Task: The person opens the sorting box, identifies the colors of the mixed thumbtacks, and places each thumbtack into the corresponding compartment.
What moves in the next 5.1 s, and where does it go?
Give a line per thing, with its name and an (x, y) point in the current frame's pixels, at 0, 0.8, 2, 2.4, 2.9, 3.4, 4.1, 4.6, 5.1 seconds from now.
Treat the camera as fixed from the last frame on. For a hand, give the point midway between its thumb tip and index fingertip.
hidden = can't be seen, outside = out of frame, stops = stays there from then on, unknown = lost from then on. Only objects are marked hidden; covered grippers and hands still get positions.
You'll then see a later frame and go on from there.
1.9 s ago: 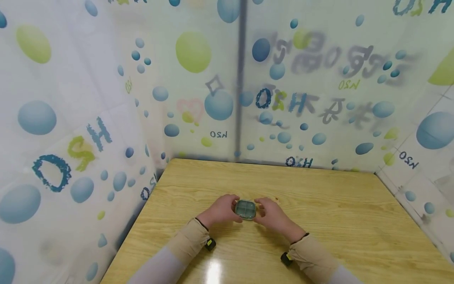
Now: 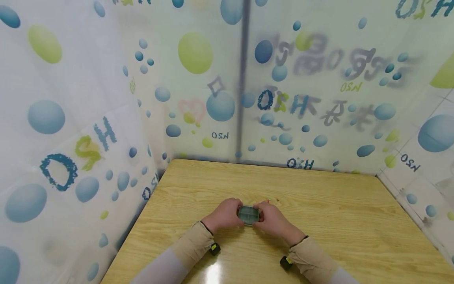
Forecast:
right hand: (249, 217) (249, 216) (250, 206) (255, 204) (256, 204) (256, 204) (256, 204) (259, 201) (273, 196)

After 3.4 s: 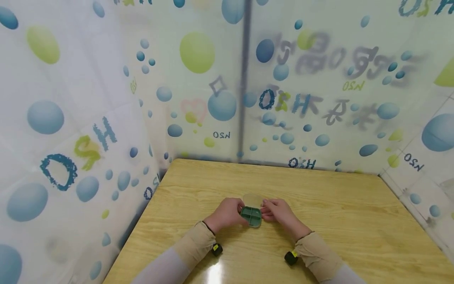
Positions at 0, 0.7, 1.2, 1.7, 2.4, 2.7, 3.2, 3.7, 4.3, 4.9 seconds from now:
right hand: (258, 204) (257, 204) (261, 201) (274, 195) (275, 200) (275, 204) (277, 208) stops

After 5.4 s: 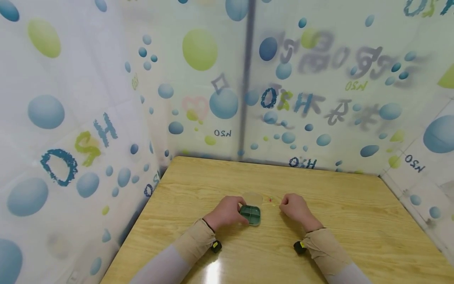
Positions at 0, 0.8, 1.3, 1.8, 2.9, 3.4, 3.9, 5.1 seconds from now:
red thumbtack: hidden (280, 208) (281, 208) (281, 208) (284, 189) (289, 188) (296, 187) (270, 201)
right hand: (279, 208) (277, 210) (278, 210) (279, 210) (281, 190) (287, 189) (295, 189) (266, 203)

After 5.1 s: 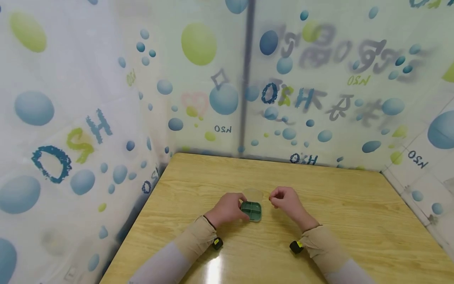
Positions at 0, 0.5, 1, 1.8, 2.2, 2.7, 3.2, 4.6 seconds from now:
red thumbtack: (270, 197) (260, 203) (258, 203) (254, 207) stops
right hand: (267, 199) (258, 205) (257, 206) (256, 203) (265, 192) (275, 193) (271, 200) (274, 207)

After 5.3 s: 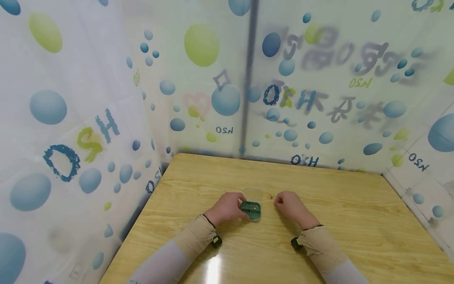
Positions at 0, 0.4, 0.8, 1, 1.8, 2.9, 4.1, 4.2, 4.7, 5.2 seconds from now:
yellow thumbtack: (275, 203) (274, 194) (280, 186) (282, 185) (293, 184) (254, 205) (248, 204) (249, 204) hidden hidden
right hand: (272, 206) (271, 194) (276, 186) (280, 185) (290, 186) (250, 207) (245, 205) (245, 205) (255, 202) (273, 193)

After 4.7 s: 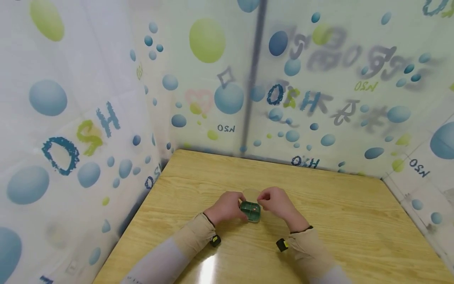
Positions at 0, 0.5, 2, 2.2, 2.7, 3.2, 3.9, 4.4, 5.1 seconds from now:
pale yellow thumbtack: hidden (275, 198) (275, 198) (275, 200) (276, 200) (276, 201) (278, 200) (277, 196) (283, 183)
right hand: (255, 202) (274, 194) (272, 202) (272, 202) (273, 202) (273, 201) (275, 201) (275, 196) (278, 183)

